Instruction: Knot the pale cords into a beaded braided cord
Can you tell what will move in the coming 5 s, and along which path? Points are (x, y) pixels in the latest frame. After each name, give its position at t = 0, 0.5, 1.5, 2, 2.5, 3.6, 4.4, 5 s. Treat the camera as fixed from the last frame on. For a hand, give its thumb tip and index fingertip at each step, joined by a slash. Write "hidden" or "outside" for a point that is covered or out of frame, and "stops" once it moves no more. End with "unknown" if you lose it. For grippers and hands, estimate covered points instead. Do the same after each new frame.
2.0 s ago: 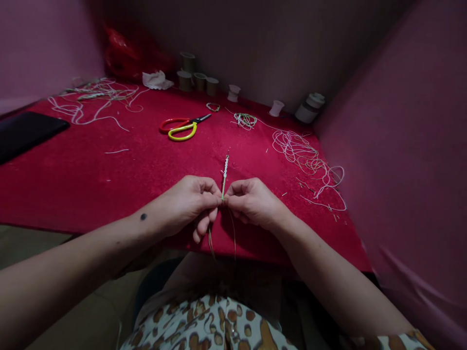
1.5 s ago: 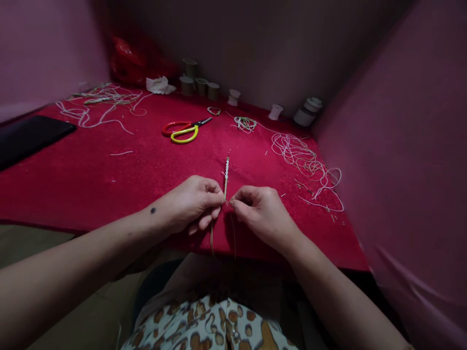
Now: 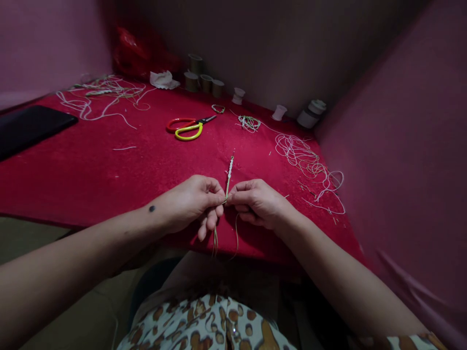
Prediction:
left hand: (227, 198)/(223, 206) (230, 217)/(228, 224) (234, 202)/(226, 206) (233, 199)/(225, 210) (233, 201)/(231, 208) (229, 202)/(226, 207) (223, 218)/(221, 221) (225, 197)/(226, 204)
right hand: (225, 202)/(236, 203) (230, 201)/(234, 202) (227, 201)/(237, 205) (236, 204)/(236, 211) (228, 268)/(224, 271) (224, 201)/(238, 204) stops

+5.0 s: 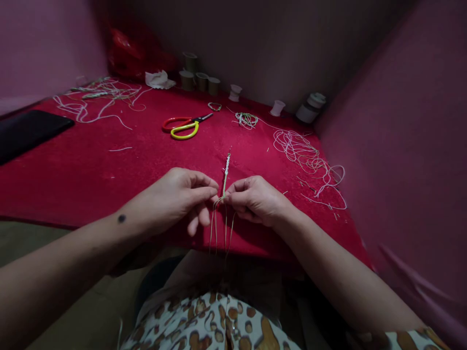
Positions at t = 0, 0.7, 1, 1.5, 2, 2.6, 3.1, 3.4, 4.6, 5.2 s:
left hand: (219, 194)/(221, 201) (226, 199)/(220, 204) (228, 200)/(224, 206) (229, 198)/(225, 203) (228, 196)/(221, 206) (229, 196)/(222, 204) (224, 202)/(221, 207) (221, 202)/(220, 209) (232, 258)/(222, 270) (225, 204)/(219, 206)
right hand: (221, 199)/(231, 203) (230, 202)/(231, 207) (223, 249)/(221, 252) (229, 201)/(227, 204) (248, 204)/(248, 208) (226, 202)/(226, 207) (220, 200)/(232, 205) (224, 201)/(231, 204) stops

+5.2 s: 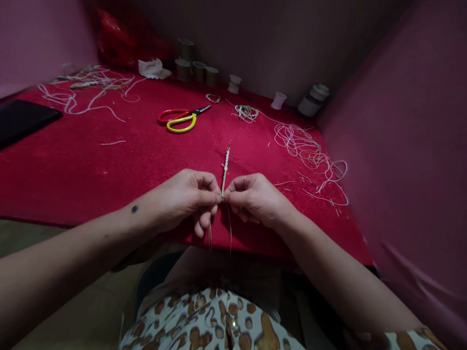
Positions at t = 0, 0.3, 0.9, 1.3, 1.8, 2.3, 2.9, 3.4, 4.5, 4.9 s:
left hand: (224, 201)/(219, 203) (228, 196)/(219, 205) (229, 199)/(225, 202) (229, 198)/(224, 201) (229, 194)/(222, 202) (225, 199)/(220, 205) (227, 214)/(222, 223) (226, 258)/(217, 273) (226, 197)/(218, 206) (227, 199)/(222, 204)
right hand: (224, 198)/(228, 202) (228, 201)/(228, 203) (221, 250)/(217, 254) (238, 223)/(231, 229) (223, 196)/(232, 202) (221, 196)/(232, 199) (224, 199)/(230, 201) (223, 199)/(231, 202) (232, 200)/(229, 207) (220, 257)/(218, 268)

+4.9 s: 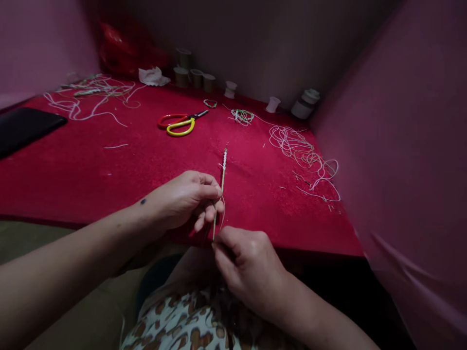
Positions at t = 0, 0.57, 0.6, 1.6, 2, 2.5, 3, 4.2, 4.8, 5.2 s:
left hand: (225, 196)/(220, 201) (229, 193)/(221, 197) (229, 193)/(221, 198) (231, 192)/(220, 200) (227, 191)/(220, 200) (228, 186)/(220, 200) (228, 186)/(220, 201) (227, 191)/(216, 195) (227, 195)/(217, 196) (223, 197)/(214, 197)
right hand: (219, 250)/(218, 260) (228, 203)/(229, 193) (227, 203)/(227, 194) (233, 189)/(229, 183) (224, 170)/(222, 173) (224, 169)/(223, 169) (224, 170)/(223, 173) (288, 201)/(283, 206) (220, 196)/(227, 203) (216, 197)/(228, 200)

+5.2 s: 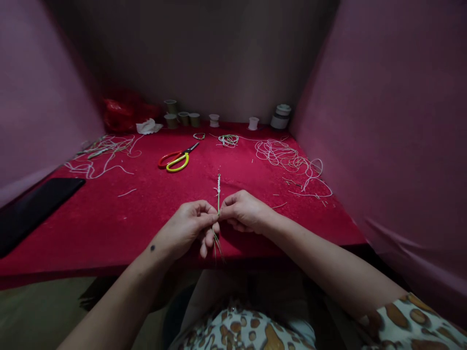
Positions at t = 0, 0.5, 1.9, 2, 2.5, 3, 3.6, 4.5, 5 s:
right hand: (218, 218)/(228, 218) (217, 217)/(228, 218) (219, 216)/(223, 219) (220, 217)/(224, 219) (222, 219)/(224, 222) (227, 269)/(221, 272) (228, 219)/(219, 214) (214, 218)/(228, 216) (215, 221)/(228, 215)

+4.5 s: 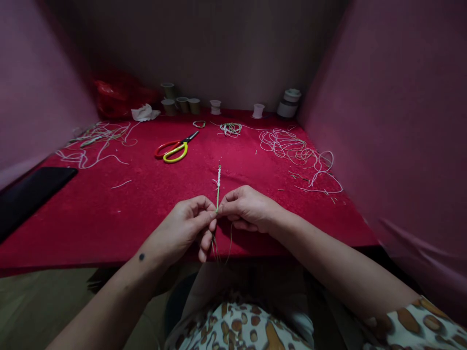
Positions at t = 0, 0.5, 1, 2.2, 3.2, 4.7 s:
left hand: (222, 212)/(216, 220) (215, 210)/(209, 220) (225, 233)/(224, 244) (223, 217)/(216, 218) (223, 211)/(217, 216) (216, 213)/(212, 221)
right hand: (212, 215)/(228, 213) (214, 218)/(228, 212) (217, 214)/(224, 215) (218, 216)/(224, 218) (220, 258)/(225, 274) (213, 216)/(225, 213)

